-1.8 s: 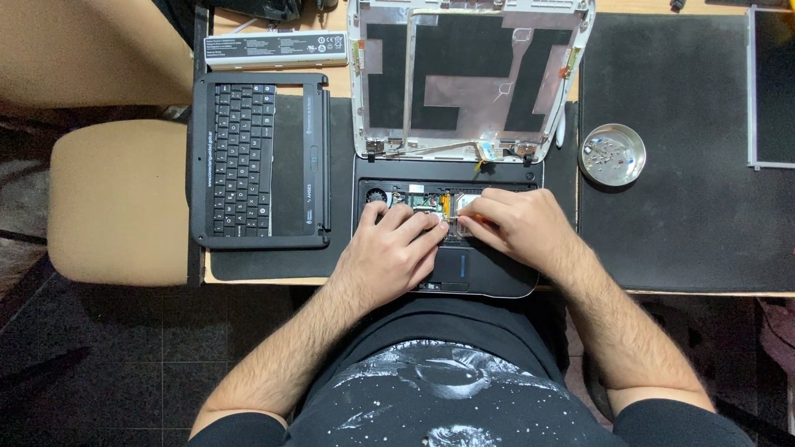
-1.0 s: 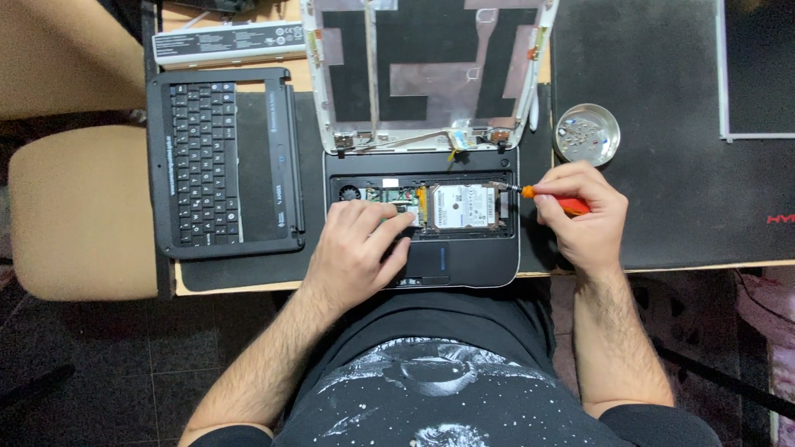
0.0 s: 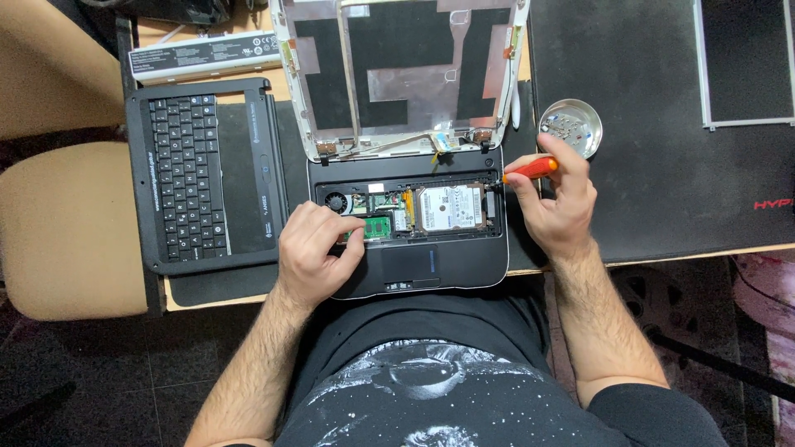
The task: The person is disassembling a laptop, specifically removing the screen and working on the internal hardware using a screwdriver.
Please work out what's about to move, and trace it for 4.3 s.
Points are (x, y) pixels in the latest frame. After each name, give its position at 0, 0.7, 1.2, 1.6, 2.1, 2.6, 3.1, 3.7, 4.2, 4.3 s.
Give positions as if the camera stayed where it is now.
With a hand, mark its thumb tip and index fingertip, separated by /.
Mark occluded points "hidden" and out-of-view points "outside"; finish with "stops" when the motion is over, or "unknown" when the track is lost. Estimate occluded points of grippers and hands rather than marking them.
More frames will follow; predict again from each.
orange-handled screwdriver: (524, 173) (514, 175) (514, 170) (513, 169) (513, 163) (524, 172) (533, 163) (636, 126) (543, 204) (528, 203)
right hand: (511, 171)/(545, 134) (522, 176)/(524, 156) (533, 153)/(522, 151) (532, 156)/(523, 149) (534, 150)/(510, 136) (522, 173)/(530, 149) (529, 159)/(532, 138) (603, 117)/(602, 118) (513, 209)/(511, 209) (498, 212)/(500, 202)

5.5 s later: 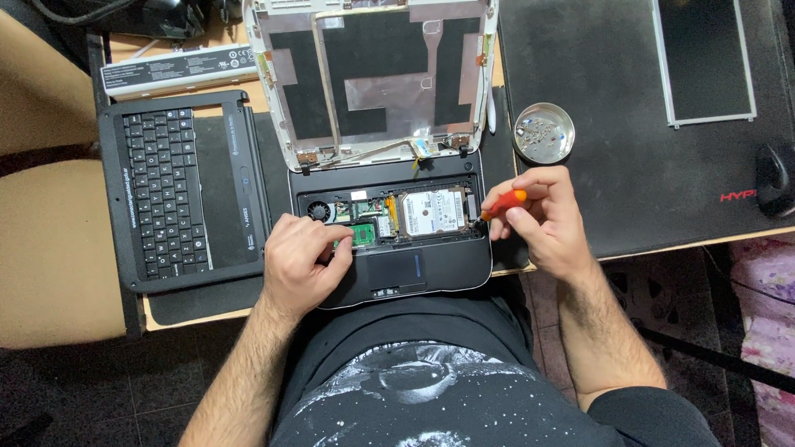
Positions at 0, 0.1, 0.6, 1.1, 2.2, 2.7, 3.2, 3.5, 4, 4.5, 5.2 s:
orange-handled screwdriver: (502, 205) (502, 211) (498, 212) (499, 217) (500, 212) (505, 197) (613, 125) (616, 124) (443, 171) (429, 177) (426, 178)
left hand: (351, 234)/(352, 235) (353, 234)/(353, 235) (352, 234)/(354, 234) (352, 234)/(352, 236) (352, 234)/(354, 235) (354, 234)/(355, 236) (350, 233)/(352, 238) (349, 233)/(350, 239) (356, 235)/(355, 236) (391, 245)/(386, 237) (415, 264)/(411, 236)
right hand: (510, 210)/(515, 181) (508, 215)/(508, 194) (517, 204)/(496, 205) (515, 212)/(488, 199) (495, 225)/(496, 191) (492, 206)/(492, 177) (583, 120)/(587, 119) (593, 117)/(598, 119) (421, 186)/(435, 155) (409, 183)/(424, 166) (407, 182)/(422, 167)

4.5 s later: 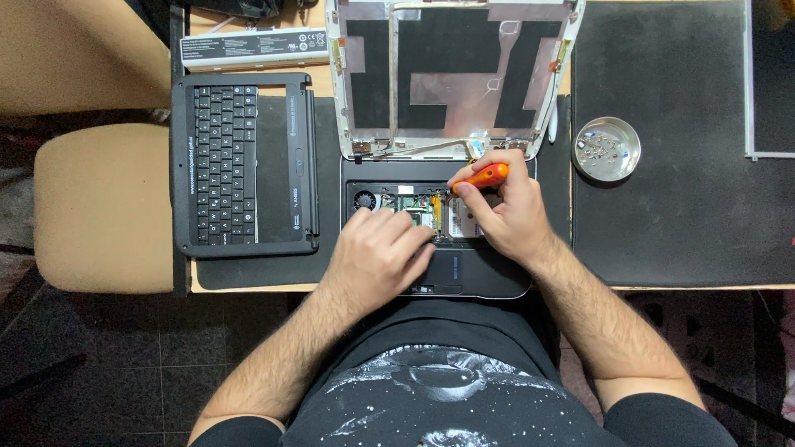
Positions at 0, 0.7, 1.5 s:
left hand: (433, 243)/(428, 234) (454, 265)/(453, 236) (453, 263)/(453, 236)

